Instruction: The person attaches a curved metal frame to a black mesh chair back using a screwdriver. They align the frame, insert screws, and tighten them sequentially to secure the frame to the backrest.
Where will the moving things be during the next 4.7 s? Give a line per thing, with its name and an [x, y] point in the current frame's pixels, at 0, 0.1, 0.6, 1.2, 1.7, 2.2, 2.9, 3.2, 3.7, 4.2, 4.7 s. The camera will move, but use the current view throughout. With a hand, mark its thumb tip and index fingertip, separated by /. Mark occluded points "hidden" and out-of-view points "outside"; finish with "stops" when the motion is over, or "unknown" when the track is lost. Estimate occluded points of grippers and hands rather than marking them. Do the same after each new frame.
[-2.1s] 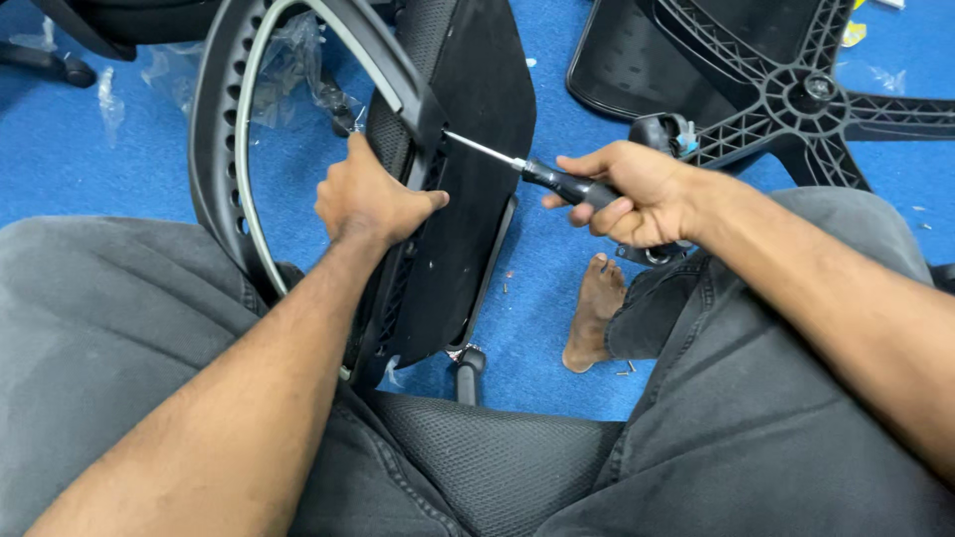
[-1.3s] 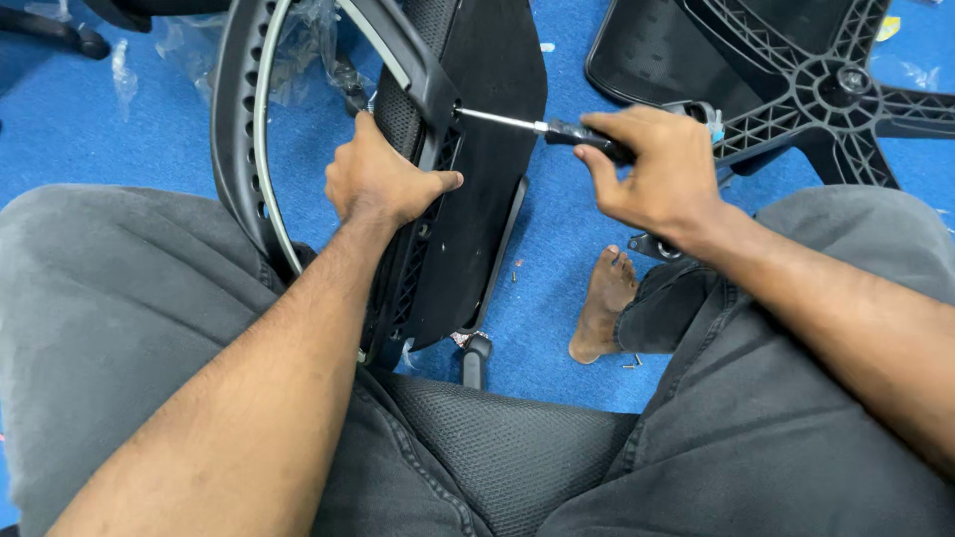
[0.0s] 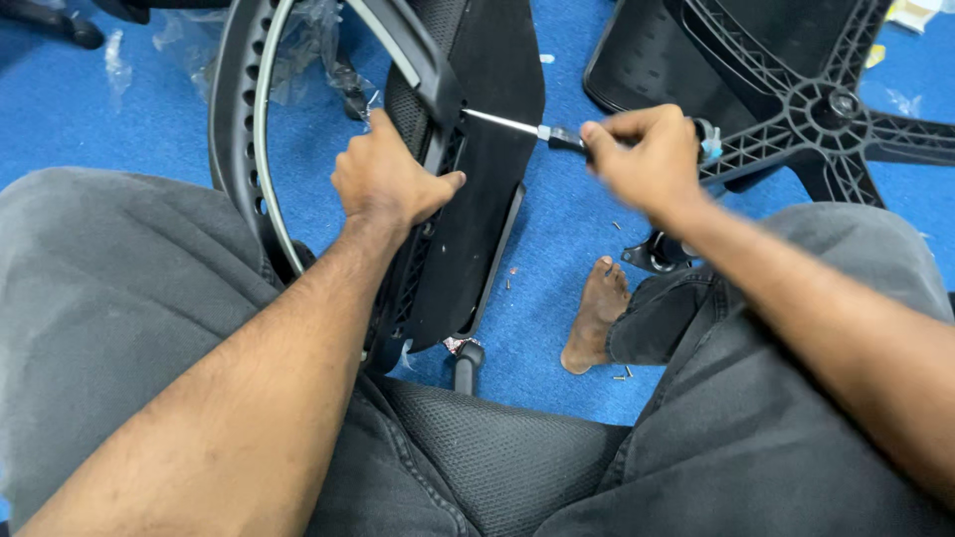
black-handled screwdriver: [555, 136] [557, 154] [553, 140] [554, 131] [551, 138] [551, 137] [558, 129] [566, 93] [562, 113] [556, 139] [554, 149]
curved black and silver frame: [260, 116] [263, 118] [252, 117] [251, 103] [252, 105] [257, 113] [256, 97] [258, 94] [261, 91] [256, 97] [256, 103]
right hand: [582, 147]/[591, 154] [577, 151]/[580, 166] [584, 143]/[592, 143] [583, 119]/[591, 141] [579, 119]/[582, 151] [576, 140]/[586, 158] [577, 145]/[588, 140] [590, 112]/[607, 102] [589, 136]/[609, 101] [576, 161]/[586, 152] [576, 143]/[586, 156]

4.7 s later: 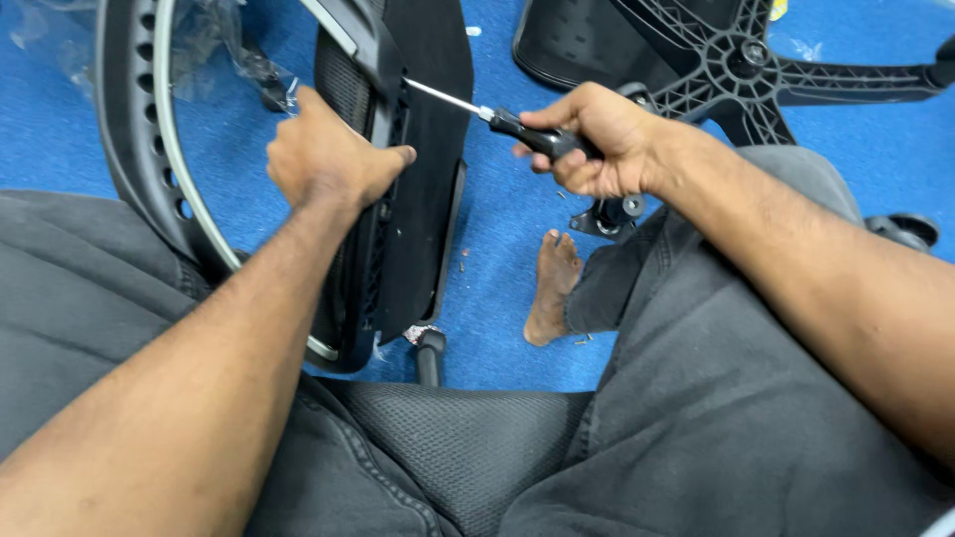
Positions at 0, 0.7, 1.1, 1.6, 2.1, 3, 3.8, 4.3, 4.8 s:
black-handled screwdriver: [501, 121] [507, 87] [503, 105] [506, 105] [504, 82] [505, 87] [507, 95] [511, 97] [514, 106]
right hand: [523, 113]/[535, 125] [536, 108]/[544, 92] [526, 103]/[533, 113] [525, 105]/[529, 101] [534, 88]/[538, 74] [538, 103]/[541, 90] [537, 84]/[544, 107] [536, 116]/[550, 91] [542, 90]/[554, 114]

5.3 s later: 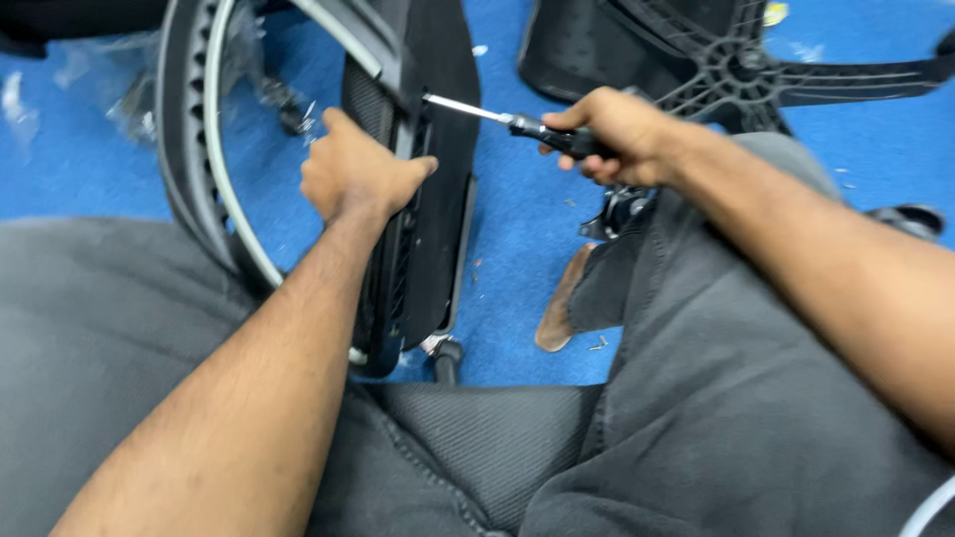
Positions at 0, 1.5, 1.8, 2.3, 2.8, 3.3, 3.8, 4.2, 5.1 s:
black-handled screwdriver: [519, 124] [514, 125] [516, 136] [520, 133] [627, 77] [651, 225] [590, 255] [597, 308] [592, 292]
black mesh chair panel: [418, 149] [422, 157] [414, 164] [409, 162] [383, 156] [359, 185] [330, 200] [376, 196] [376, 196]
curved black and silver frame: [213, 119] [225, 125] [215, 131] [201, 130] [168, 148] [156, 188] [157, 175] [226, 213] [226, 213]
left hand: [426, 166]/[336, 133] [424, 178]/[337, 146] [427, 176]/[343, 141] [431, 171]/[347, 137] [417, 151]/[331, 117] [406, 138]/[336, 105] [414, 129]/[395, 103] [501, 317]/[487, 307] [503, 310]/[490, 315]
right hand: [543, 118]/[549, 145] [531, 139]/[548, 130] [532, 124]/[539, 156] [538, 137]/[541, 153] [645, 118]/[669, 120] [658, 261]/[700, 262] [571, 263]/[615, 286] [588, 327]/[599, 333] [588, 322]/[600, 322]

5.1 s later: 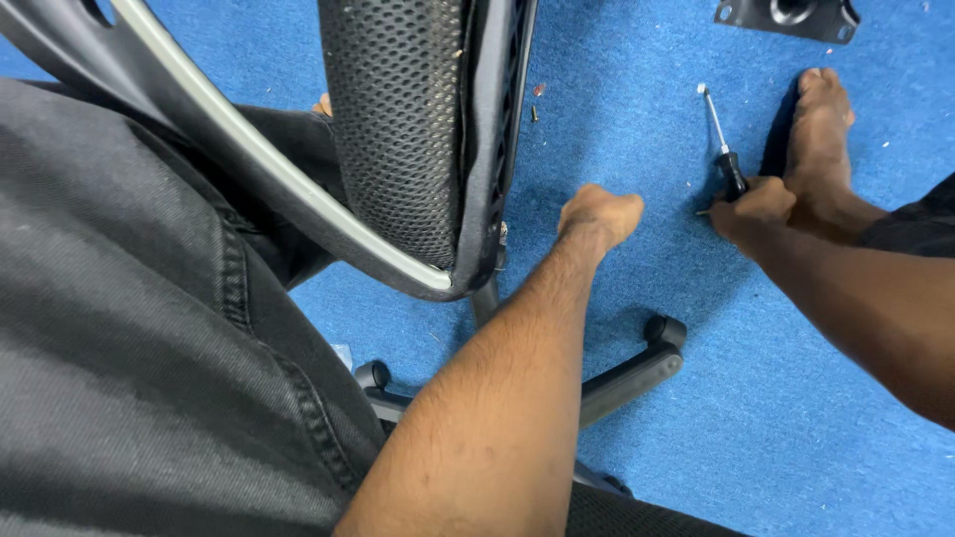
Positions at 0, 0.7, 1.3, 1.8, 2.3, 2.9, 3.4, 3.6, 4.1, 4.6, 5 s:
black-handled screwdriver: [727, 160] [675, 169] [720, 139] [726, 109] [706, 89] [647, 135] [663, 122] [669, 133] [671, 129] [691, 115] [680, 114]
black mesh chair panel: [410, 90] [410, 90] [410, 90] [410, 90] [410, 90] [586, 30] [623, 60] [626, 71] [609, 54] [629, 25] [612, 15]
curved black and silver frame: [172, 67] [172, 67] [172, 67] [172, 67] [172, 67] outside outside outside outside outside outside
small metal screw: hidden hidden hidden hidden [626, 156] [598, 194] [603, 188] [611, 198] [609, 192] [623, 196] [606, 183]
left hand: [629, 208]/[601, 211] [649, 198]/[613, 196] [657, 176]/[659, 175] [635, 130]/[634, 125] [509, 112]/[478, 108] [473, 159]/[470, 240] [521, 187]/[533, 209] [569, 203]/[545, 228] [577, 212]/[520, 228] [572, 196]/[531, 201] [543, 169]/[494, 234]
right hand: [718, 201]/[733, 199] [652, 212]/[661, 221] [673, 183]/[672, 195] [666, 161]/[662, 162] [640, 154]/[643, 156] [612, 183]/[610, 193] [621, 173]/[618, 179] [629, 184]/[624, 183] [630, 179]/[625, 181] [646, 179]/[634, 166] [631, 173]/[615, 164]

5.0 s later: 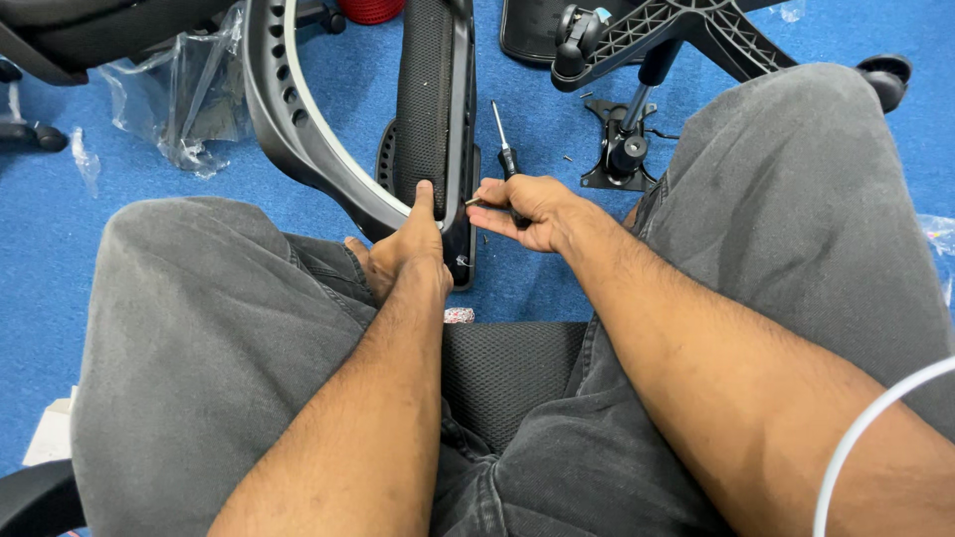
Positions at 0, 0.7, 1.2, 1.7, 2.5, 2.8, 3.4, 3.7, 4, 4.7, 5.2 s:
black-handled screwdriver: [506, 155] [513, 167] [521, 176] [514, 176] [521, 186] [527, 191] [503, 199] [506, 199] [507, 201] [482, 202] [487, 187]
black mesh chair panel: [433, 90] [434, 85] [431, 83] [419, 82] [432, 90] [440, 89] [431, 83] [427, 77] [405, 82] [417, 97] [413, 74]
curved black and silver frame: [294, 82] [296, 72] [289, 68] [275, 67] [293, 76] [300, 75] [290, 67] [286, 64] [263, 73] [282, 88] [268, 59]
left hand: [419, 181]/[402, 242] [425, 180]/[413, 234] [426, 177]/[420, 224] [419, 178]/[420, 223] [452, 203]/[397, 250] [462, 201]/[413, 251] [476, 131]/[387, 118] [466, 138]/[382, 117] [434, 134]/[369, 116] [427, 126]/[387, 132] [450, 215]/[362, 111]
right hand: [484, 192]/[478, 191] [477, 198]/[478, 191] [482, 195]/[489, 189] [478, 197]/[483, 196] [479, 196]/[484, 202] [486, 196]/[487, 209] [471, 210]/[463, 226] [470, 199]/[466, 211] [473, 195]/[475, 207] [454, 197]/[448, 213] [448, 199]/[460, 219]

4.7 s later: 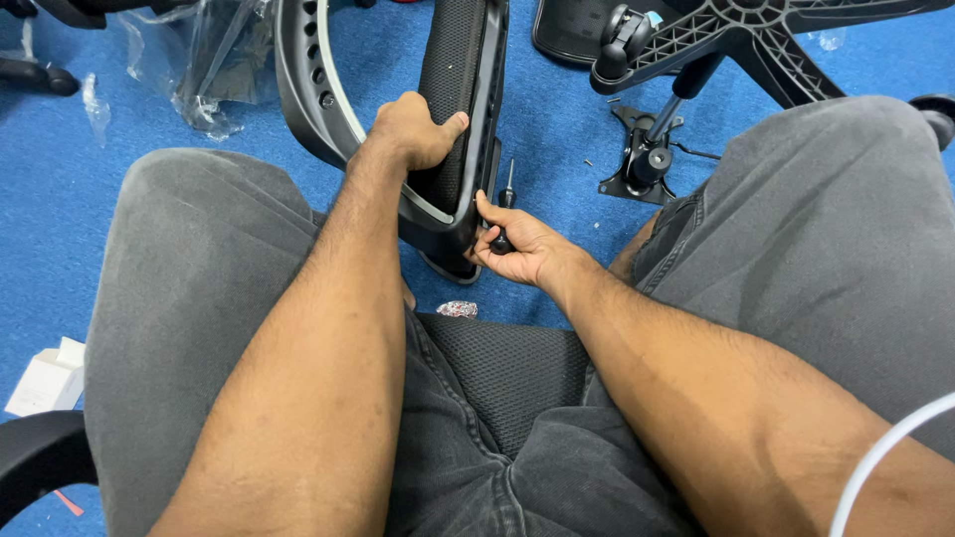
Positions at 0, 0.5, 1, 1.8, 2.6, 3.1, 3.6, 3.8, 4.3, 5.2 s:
black-handled screwdriver: [507, 198] [513, 184] [525, 176] [528, 190] [522, 187] [503, 209] [501, 212] [487, 211] [488, 235] [485, 235]
black mesh chair panel: [458, 90] [458, 74] [466, 74] [460, 72] [446, 73] [441, 78] [445, 86] [430, 66] [427, 60] [425, 55]
curved black and silver frame: [325, 72] [321, 50] [332, 51] [326, 48] [297, 38] [294, 53] [301, 66] [278, 61] stops
left hand: [460, 117]/[418, 120] [475, 209]/[395, 97] [488, 193]/[417, 90] [470, 201]/[406, 92] [403, 198]/[364, 77] [395, 182]/[367, 85] [415, 161]/[389, 108] [455, 122]/[345, 104] [441, 112]/[355, 118] [440, 109]/[368, 126]
right hand: [479, 191]/[472, 206] [472, 192]/[483, 214] [485, 180]/[489, 202] [476, 200]/[485, 218] [533, 192]/[550, 207] [513, 209]/[524, 226] [509, 228]/[528, 222] [498, 229]/[513, 212] [494, 251]/[507, 255] [498, 233]/[498, 260]

